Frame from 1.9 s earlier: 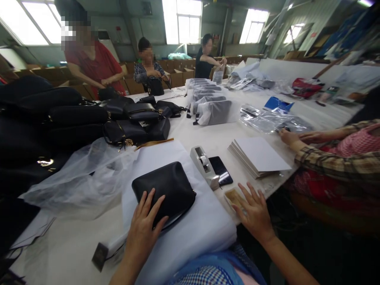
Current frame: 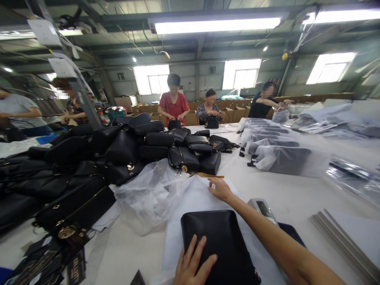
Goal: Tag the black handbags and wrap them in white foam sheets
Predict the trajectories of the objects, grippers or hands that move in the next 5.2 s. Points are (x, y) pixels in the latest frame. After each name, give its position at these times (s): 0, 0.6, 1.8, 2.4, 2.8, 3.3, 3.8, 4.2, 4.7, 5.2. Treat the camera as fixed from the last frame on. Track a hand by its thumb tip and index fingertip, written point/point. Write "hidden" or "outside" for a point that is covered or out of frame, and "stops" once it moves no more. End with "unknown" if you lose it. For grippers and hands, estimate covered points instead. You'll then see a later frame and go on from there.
white foam sheet: (208, 204) (205, 203) (214, 229) (217, 233) (218, 244) outside (220, 283) (221, 263) (218, 252) (217, 250)
left hand: (201, 267)/(215, 257) outside/(215, 257) (178, 241)/(186, 242) outside/(200, 258) outside/(221, 263) outside/(222, 268) outside/(222, 274) outside/(219, 280) (210, 265)/(212, 269) (208, 248)/(212, 237)
right hand: (211, 188)/(209, 189) (201, 197)/(201, 193) (250, 228)/(239, 226) (261, 268)/(248, 263) outside outside outside (252, 272)/(252, 275) (236, 259)/(236, 258) (232, 246)/(232, 242)

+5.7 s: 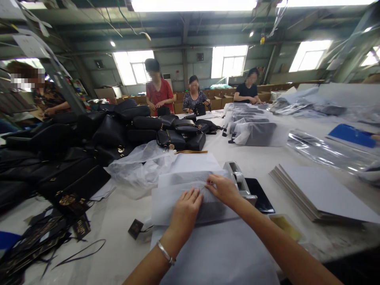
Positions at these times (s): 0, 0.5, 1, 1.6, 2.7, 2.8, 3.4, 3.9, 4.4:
left hand: (199, 202)/(204, 196) (197, 202)/(204, 194) (198, 202)/(204, 194) (198, 202)/(204, 194) (196, 201)/(204, 194) (196, 201)/(204, 194) (198, 202)/(205, 195) (198, 202)/(204, 194) (185, 191)/(194, 181)
right hand: (208, 184)/(208, 184) (247, 188)/(247, 190) (260, 200)/(255, 199) (267, 211)/(264, 211) (224, 162)/(225, 162) (236, 168)/(236, 166) (254, 191)/(251, 192) (255, 207)/(255, 212) (231, 201)/(229, 201)

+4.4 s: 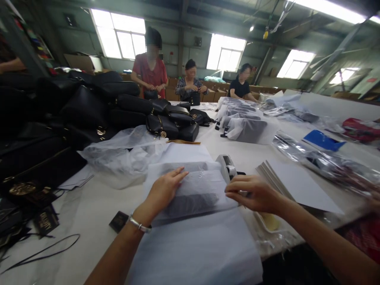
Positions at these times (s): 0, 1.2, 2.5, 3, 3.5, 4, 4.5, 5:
black handbag: (189, 193) (187, 193) (217, 136) hidden hidden hidden (257, 144) (257, 144)
white foam sheet: (189, 192) (189, 193) (211, 138) hidden hidden hidden (255, 142) (255, 142)
black handbag: hidden hidden hidden outside outside (45, 205) (77, 213) (190, 178)
left hand: (178, 182)/(188, 172) (174, 175)/(178, 163) (198, 136)/(191, 124) (176, 170)/(177, 162) (107, 227)/(114, 221) (32, 246)/(41, 234) (80, 221)/(41, 191) (124, 200)/(147, 179)
right hand: (230, 194)/(226, 194) (199, 184)/(195, 172) (234, 126)/(234, 122) unknown

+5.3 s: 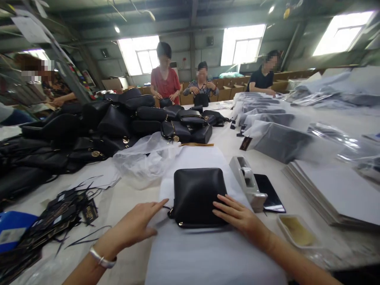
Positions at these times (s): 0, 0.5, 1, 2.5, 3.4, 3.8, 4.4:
white foam sheet: (199, 234) (199, 234) (199, 234) (195, 168) (198, 171) (200, 187) (202, 192)
left hand: (151, 223)/(169, 200) (187, 219)/(192, 195) (193, 225)/(201, 200) (187, 215)/(201, 202) (183, 170)/(193, 154) (183, 194)/(186, 197) (185, 215)/(195, 206)
right hand: (228, 217)/(214, 213) (251, 221)/(233, 208) (293, 228)/(287, 219) (204, 147)/(204, 149) (215, 182)/(210, 184) (222, 190)/(212, 179) (233, 209)/(223, 208)

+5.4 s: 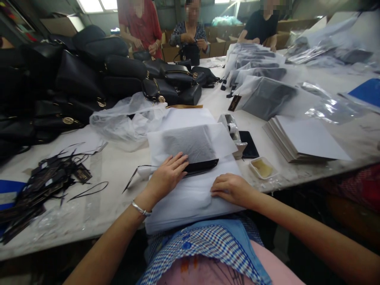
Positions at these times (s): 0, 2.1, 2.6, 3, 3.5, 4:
white foam sheet: (191, 162) hidden hidden (184, 142) (188, 151) (188, 152)

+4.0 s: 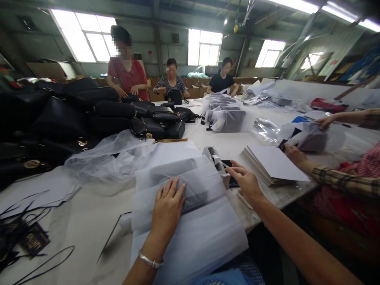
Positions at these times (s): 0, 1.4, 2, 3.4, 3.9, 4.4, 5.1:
left hand: (181, 196)/(185, 184) (181, 197)/(185, 184) (181, 195)/(185, 183) (180, 197)/(185, 184) (180, 197)/(185, 184) (165, 188)/(176, 178) (162, 191)/(160, 167)
right hand: (227, 168)/(226, 168) (222, 184)/(217, 184) (189, 175)/(193, 171) (231, 171)/(228, 171) (229, 182)/(231, 189) (211, 186)/(209, 188) (165, 186)/(169, 179)

